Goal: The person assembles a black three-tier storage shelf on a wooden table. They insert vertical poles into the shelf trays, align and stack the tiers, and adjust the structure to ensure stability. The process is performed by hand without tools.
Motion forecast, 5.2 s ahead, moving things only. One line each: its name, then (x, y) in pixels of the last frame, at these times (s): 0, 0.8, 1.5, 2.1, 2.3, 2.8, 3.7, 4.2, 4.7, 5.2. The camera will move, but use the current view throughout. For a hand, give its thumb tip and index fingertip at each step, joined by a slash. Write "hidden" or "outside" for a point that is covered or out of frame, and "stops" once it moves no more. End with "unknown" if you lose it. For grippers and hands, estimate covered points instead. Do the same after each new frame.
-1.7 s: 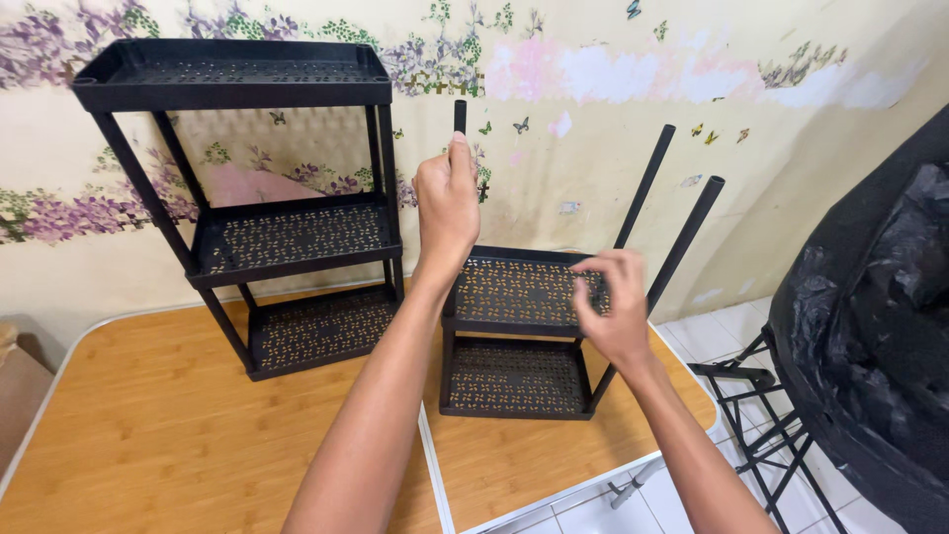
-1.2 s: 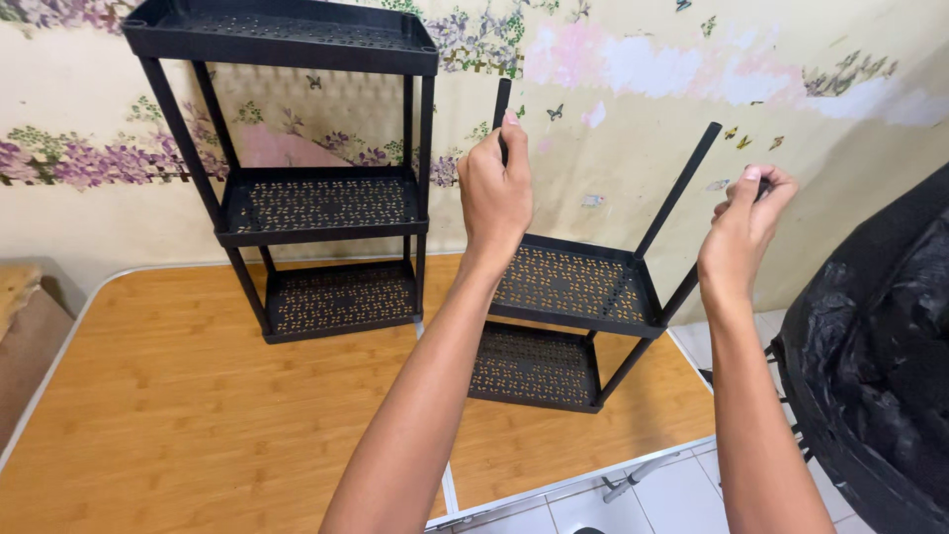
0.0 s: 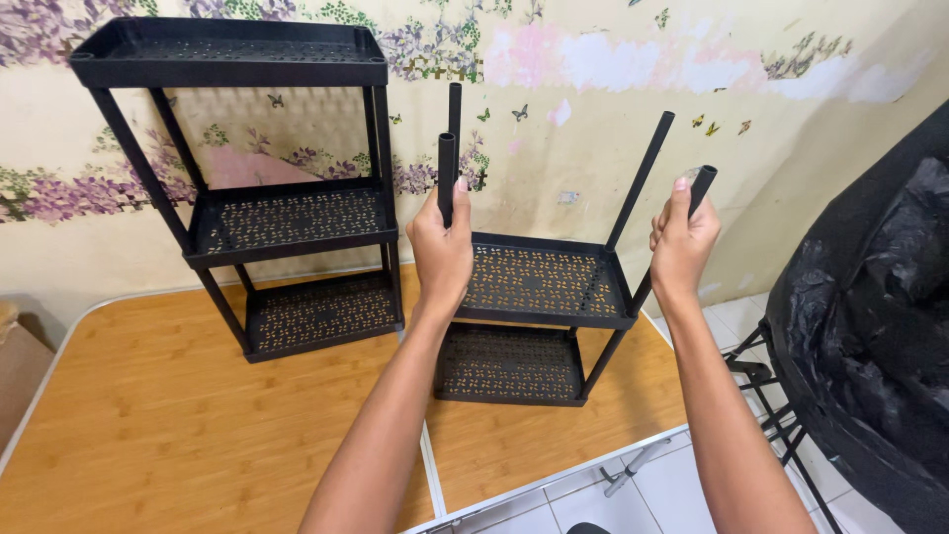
left hand: (463, 182)/(466, 209) (472, 159)/(469, 190) (458, 132)/(457, 195) (458, 168)/(469, 200) (457, 210)/(467, 239) (457, 164)/(460, 189) (465, 148)/(469, 176) (450, 116)/(462, 170) (449, 123)/(456, 172) (443, 142)/(449, 202)
right hand: (685, 183)/(675, 216) (676, 190)/(670, 227) (678, 190)/(668, 223) (683, 192)/(674, 228) (681, 194)/(674, 229) (676, 196)/(670, 228) (678, 194)/(670, 225) (670, 194)/(670, 223) stops

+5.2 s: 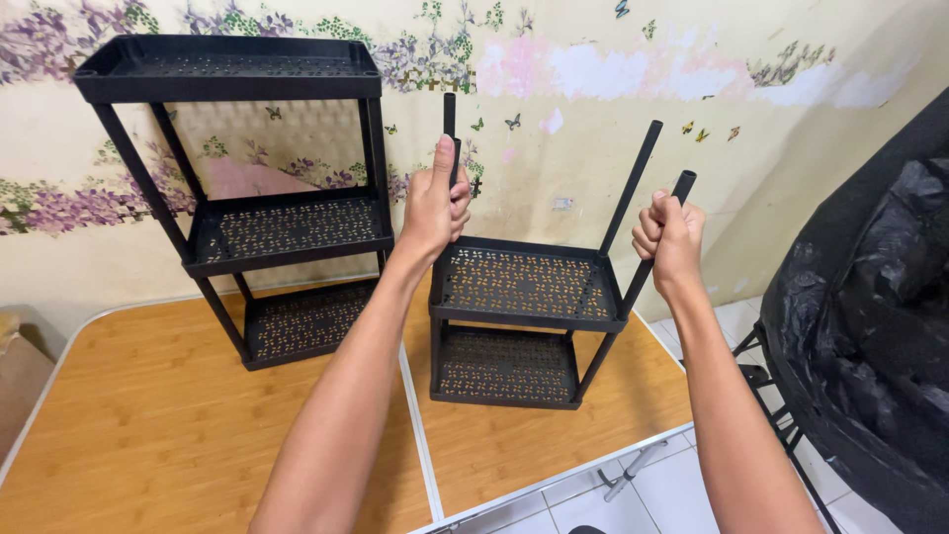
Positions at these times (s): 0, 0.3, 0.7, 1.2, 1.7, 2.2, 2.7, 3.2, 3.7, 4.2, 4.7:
black two-tier shelf section with upright poles: (526, 285) (528, 285) (527, 284) (525, 281) (522, 280) (521, 282) (522, 281) (525, 278) (518, 294) (511, 288) (509, 293)
left hand: (440, 140)/(447, 199) (448, 152)/(446, 203) (453, 165)/(463, 190) (457, 167)/(453, 211) (564, 279)/(549, 247) (566, 297)/(550, 266) (577, 292)/(549, 267) (522, 304)/(515, 275) (437, 211)/(393, 166) (424, 173)/(430, 197) (431, 191)/(424, 227)
right hand: (661, 192)/(671, 225) (661, 189)/(668, 220) (664, 192)/(659, 228) (661, 196)/(653, 233) (660, 202)/(651, 237) (681, 152)/(676, 197) (674, 153)/(681, 196) (650, 197)/(653, 244) (608, 201)/(662, 169) (639, 185)/(640, 196) (648, 194)/(644, 203)

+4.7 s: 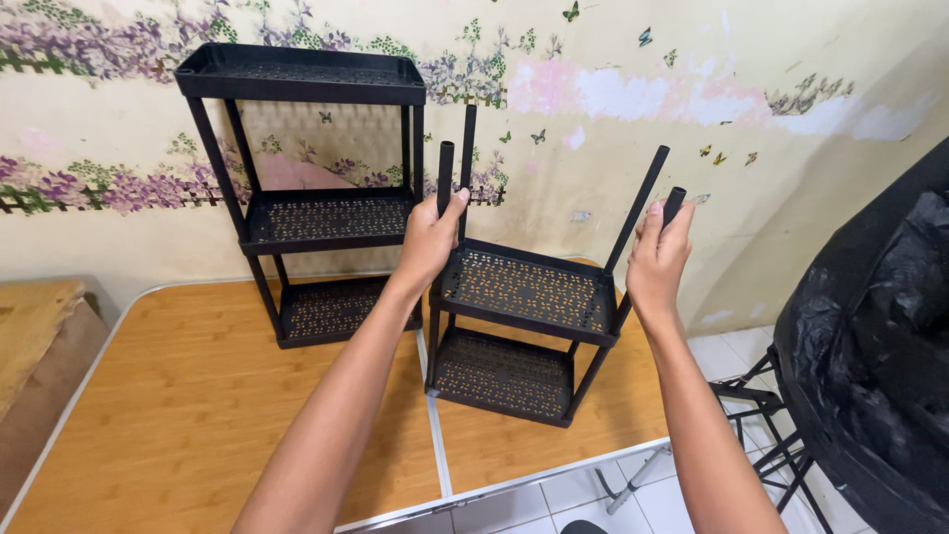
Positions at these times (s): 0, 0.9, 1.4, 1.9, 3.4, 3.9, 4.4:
black two-tier shelf section with upright poles: (526, 292) (543, 275) (545, 276) (545, 276) (566, 285) stops
black three-tier shelf section: (329, 220) (329, 220) (329, 220) (329, 220) (332, 228) (322, 228) (266, 125)
left hand: (464, 193)/(455, 224) (491, 193)/(492, 207) (489, 200)/(482, 230) (489, 203)/(488, 226) (269, 258)/(224, 238) (239, 269)/(212, 236) (109, 158)/(36, 91)
right hand: (657, 205)/(654, 213) (691, 179)/(673, 199) (669, 190)/(673, 220) (660, 192)/(663, 213) (411, 279)/(430, 235) (418, 248)/(428, 223) (425, 153)/(440, 111)

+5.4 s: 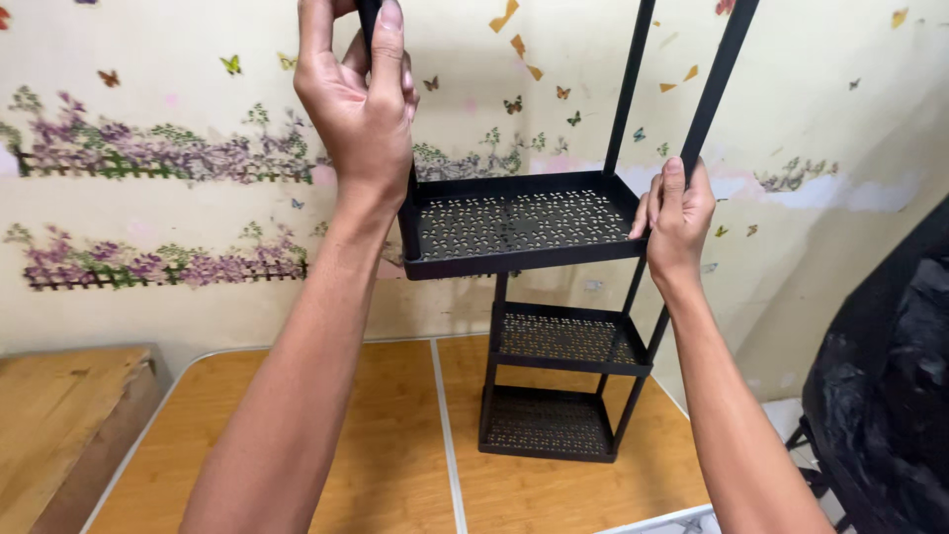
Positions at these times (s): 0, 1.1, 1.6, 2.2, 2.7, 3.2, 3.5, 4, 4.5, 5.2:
black three-tier shelf section: (541, 52) (600, 87) (606, 67) (613, 49) (620, 33) (614, 29) (612, 42) (607, 42) (614, 45) (607, 51)
left hand: (392, 15)/outside (501, 147)/(502, 153) (495, 161)/(496, 163) (486, 168)/(502, 178) (485, 190)/(501, 205) (498, 204)/(503, 213) (497, 204)/(501, 213) (491, 202)/(498, 213) (498, 213)/(501, 209) (486, 202)/(497, 218)
right hand: (677, 159)/(658, 171) (716, 137)/(701, 154) (702, 141)/(686, 158) (702, 155)/(688, 173) (699, 171)/(688, 186) (701, 162)/(687, 178) (698, 165)/(685, 181) (665, 204)/(674, 207) (674, 214)/(666, 232) (669, 219)/(658, 224)

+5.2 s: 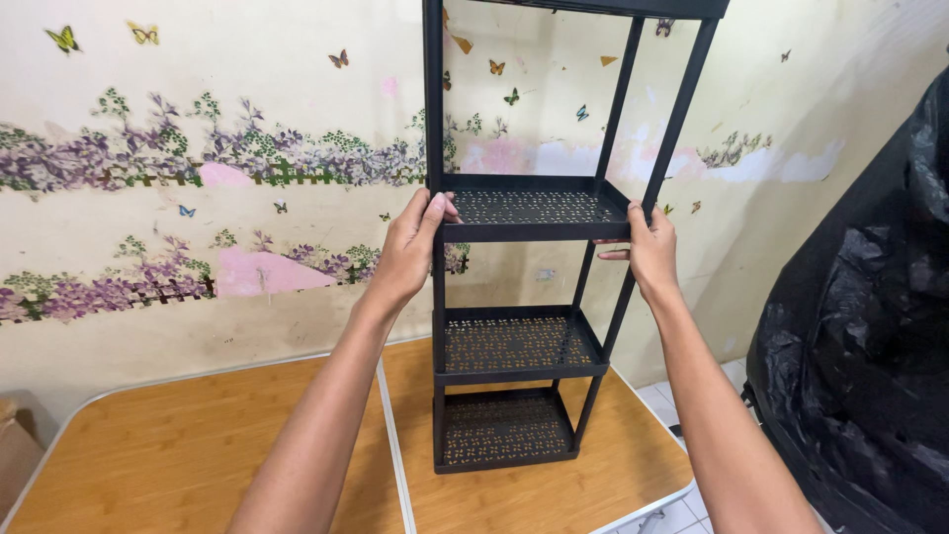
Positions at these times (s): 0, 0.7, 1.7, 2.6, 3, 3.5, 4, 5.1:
black two-tier shelf section with upright poles: (517, 343) (517, 343) (517, 343) (524, 348) (520, 352) (526, 364) (537, 367) (493, 349)
black three-tier shelf section: (571, 9) outside (556, 24) (563, 15) (555, 15) outside outside (608, 52)
left hand: (438, 194)/(451, 211) (534, 151)/(518, 146) (546, 230)/(569, 213) (549, 244)/(571, 223) (541, 247)/(552, 230) (540, 262)/(550, 233) (518, 251)/(537, 223) (477, 248)/(488, 171)
right hand: (633, 201)/(620, 206) (634, 201)/(623, 200) (674, 210)/(631, 205) (624, 273)/(642, 206) (664, 264)/(643, 223) (660, 210)/(653, 194) (668, 216)/(667, 213) (624, 270)/(601, 237)

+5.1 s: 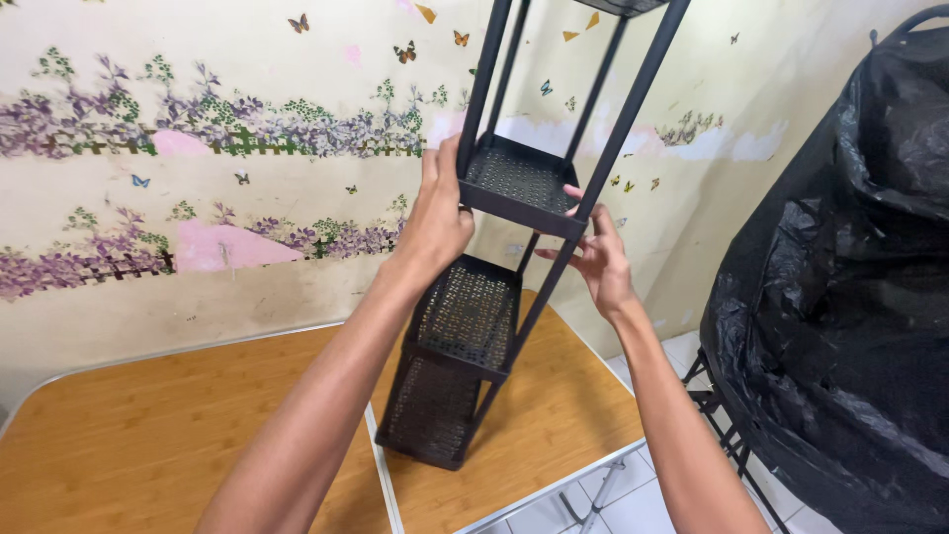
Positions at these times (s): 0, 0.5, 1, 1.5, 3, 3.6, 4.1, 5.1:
black two-tier shelf section with upright poles: (466, 314) (441, 311) (418, 292) (406, 288) (406, 288) (408, 288) (414, 292) (427, 303)
black three-tier shelf section: (578, 22) (562, 17) outside outside (414, 3) (420, 1) outside outside
left hand: (450, 217)/(461, 139) (405, 210)/(411, 163) (357, 203)/(329, 115) (411, 221)/(398, 164) (415, 224)/(389, 167) (420, 221)/(401, 167) (410, 223)/(385, 172) (354, 217)/(355, 151)
right hand: (590, 238)/(569, 207) (525, 256)/(515, 231) (459, 214)/(462, 185) (427, 196)/(424, 165) (420, 195)/(417, 164) (420, 198)/(418, 170) (419, 221)/(416, 166) (444, 221)/(422, 144)

